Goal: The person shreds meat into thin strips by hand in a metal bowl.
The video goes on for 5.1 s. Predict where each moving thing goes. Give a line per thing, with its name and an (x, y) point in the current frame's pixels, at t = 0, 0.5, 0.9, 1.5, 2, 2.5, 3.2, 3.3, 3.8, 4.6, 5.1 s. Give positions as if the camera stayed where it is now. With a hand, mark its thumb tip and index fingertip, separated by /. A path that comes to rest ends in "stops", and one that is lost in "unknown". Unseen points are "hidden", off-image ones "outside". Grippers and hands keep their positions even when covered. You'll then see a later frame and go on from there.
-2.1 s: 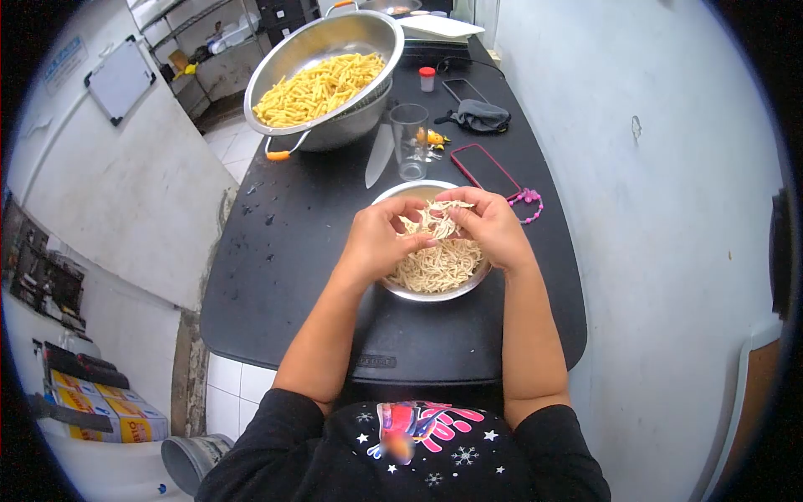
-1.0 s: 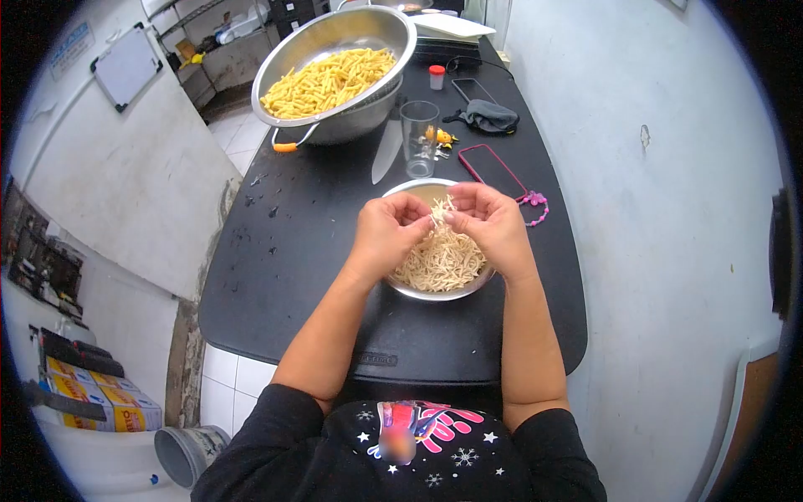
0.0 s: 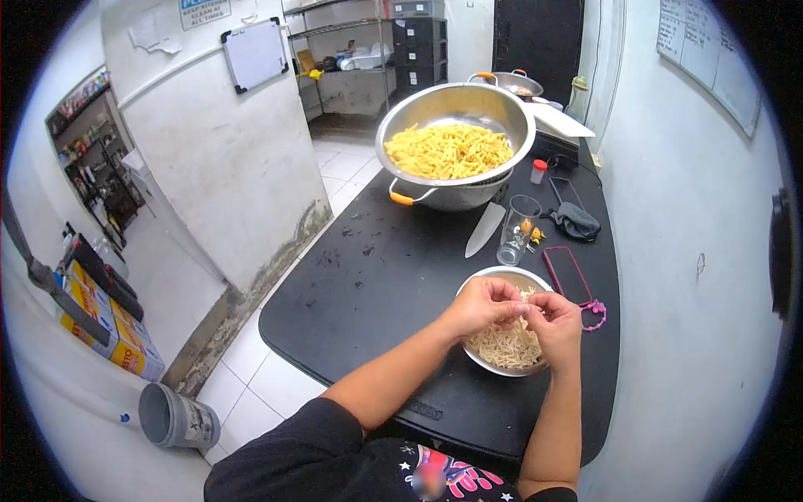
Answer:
shredded pale meat: (523, 307) (523, 306) (524, 307) (520, 322) (531, 324) (528, 320) (526, 302) (526, 300) (528, 305) (526, 304) (522, 301)
left hand: (523, 306)/(518, 307) (521, 304)/(517, 306) (520, 307)/(515, 308) (509, 308)/(513, 297) (519, 324)/(518, 317) (523, 316)/(519, 307) (519, 303)/(520, 302) stops
right hand: (527, 307)/(525, 305) (525, 307)/(524, 303) (533, 305)/(533, 303) (550, 321)/(541, 312) (550, 323)/(547, 316) (549, 309)/(547, 305) (530, 311)/(532, 309) (529, 306)/(530, 307) (527, 311)/(527, 302) (531, 307)/(528, 303) (524, 311)/(522, 302)

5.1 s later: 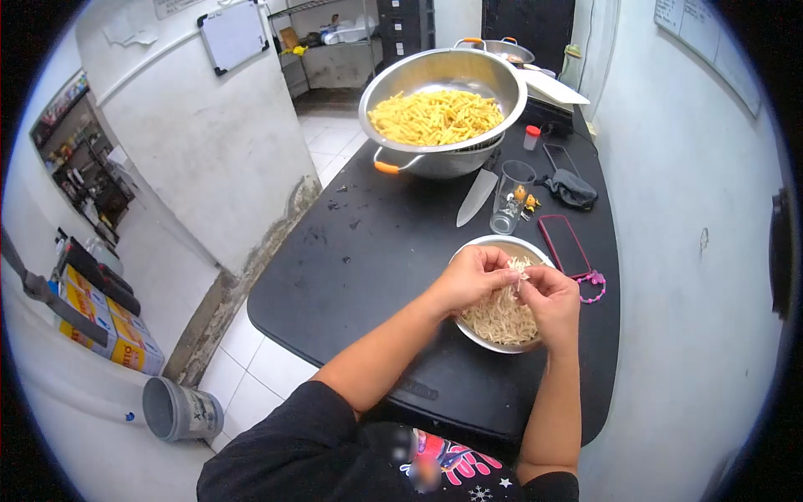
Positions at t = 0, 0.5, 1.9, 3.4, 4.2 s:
right hand: (520, 283)/(517, 273) (525, 280)/(521, 269) (535, 271)/(532, 258) (527, 276)/(525, 275) (530, 278)/(525, 277)

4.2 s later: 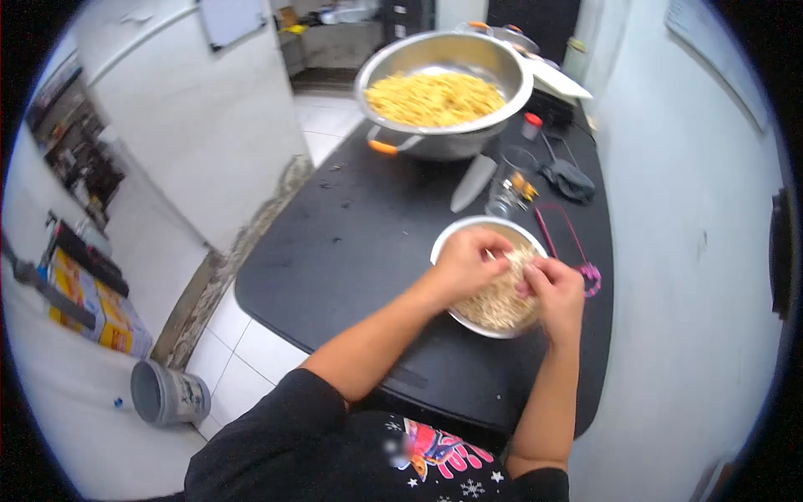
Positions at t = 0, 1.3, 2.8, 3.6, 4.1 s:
shredded pale meat: (518, 267) (518, 267) (509, 267) (504, 296) (521, 288)
left hand: (506, 262)/(508, 249) (511, 272)/(507, 270) (493, 256)/(503, 243) (480, 314)/(506, 274) (496, 279)/(519, 258)
right hand: (529, 268)/(523, 266) (518, 272)/(519, 271) (526, 275)/(525, 252) (509, 327)/(515, 280) (548, 293)/(542, 262)

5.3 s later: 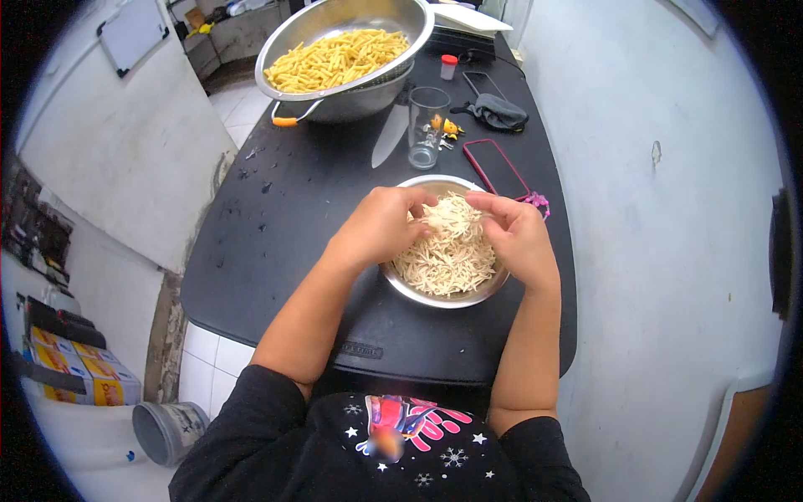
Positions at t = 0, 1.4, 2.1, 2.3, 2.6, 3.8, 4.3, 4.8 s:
shredded pale meat: (450, 226) (452, 211) (458, 205) (453, 207) (456, 203) (454, 233) (459, 223) (468, 218)
left hand: (428, 231)/(425, 209) (447, 203)/(448, 201) (450, 196)/(440, 202) (456, 198)/(442, 204) (452, 197)/(440, 204) (439, 218)/(439, 193) (443, 248)/(448, 198) (451, 243)/(476, 178)
right hand: (481, 221)/(474, 202) (459, 216)/(461, 205) (472, 202)/(473, 192) (457, 210)/(455, 198) (465, 207)/(464, 201) (486, 230)/(477, 202) (467, 257)/(460, 203) (494, 228)/(488, 181)

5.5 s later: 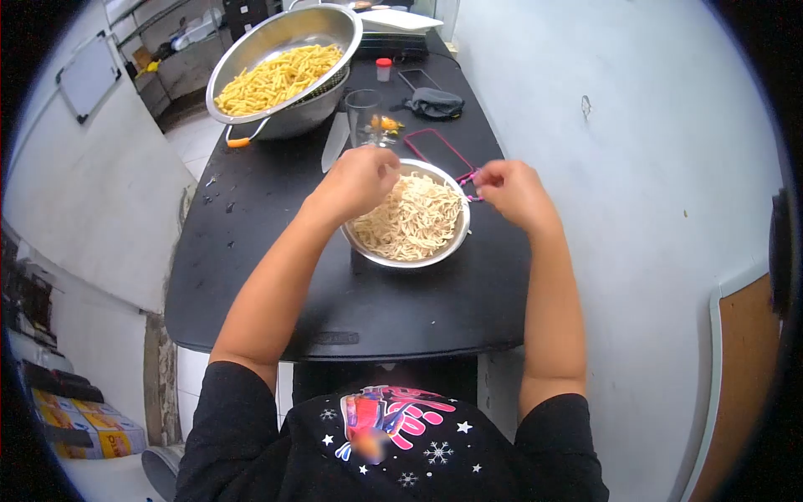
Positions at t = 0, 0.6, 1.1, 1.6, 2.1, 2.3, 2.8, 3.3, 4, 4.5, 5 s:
shredded pale meat: (412, 218) (414, 218) (403, 218) (409, 226) (419, 205) (425, 175) (408, 211) (382, 260) (385, 198) (397, 194) (393, 195)
left hand: (393, 182)/(396, 165) (401, 220)/(413, 189) (384, 212)/(388, 182) (420, 243)/(425, 201) (408, 214)/(412, 177) (419, 189)/(416, 145) (385, 203)/(391, 191) (377, 218)/(378, 207) (381, 196)/(381, 193) (390, 188)/(392, 186) (385, 194)/(383, 198)
right hand: (483, 194)/(481, 185) (482, 221)/(484, 221) (452, 221)/(457, 215) (454, 208)/(458, 203) (455, 211)/(456, 206) (459, 206)/(461, 203) (457, 211)/(459, 209) (425, 266)/(417, 249) (394, 197)/(390, 190) (405, 183)/(403, 181) (402, 190)/(396, 187)

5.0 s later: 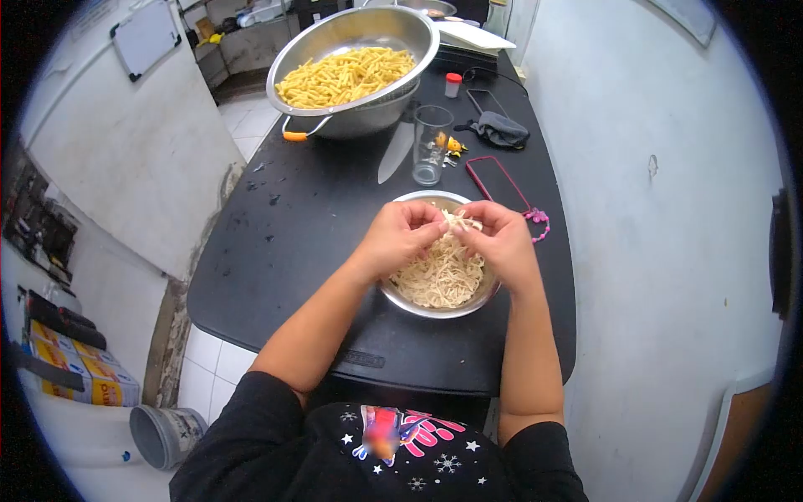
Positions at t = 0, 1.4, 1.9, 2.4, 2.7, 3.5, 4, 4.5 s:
shredded pale meat: (454, 231) (443, 229) (448, 233) (448, 233) (444, 231) (422, 249) (423, 243) (438, 233)
left hand: (445, 226)/(442, 229) (440, 227)/(441, 222) (443, 230)/(439, 230) (441, 228)/(439, 227) (443, 223)/(440, 223) (413, 231)/(412, 227) (412, 230)/(412, 224) (437, 229)/(434, 229)
right hand: (464, 226)/(457, 221) (449, 229)/(446, 228) (464, 221)/(463, 217) (459, 224)/(458, 223) (449, 229)/(448, 229) (446, 254)/(434, 249) (435, 245)/(432, 237) (442, 234)/(441, 229)

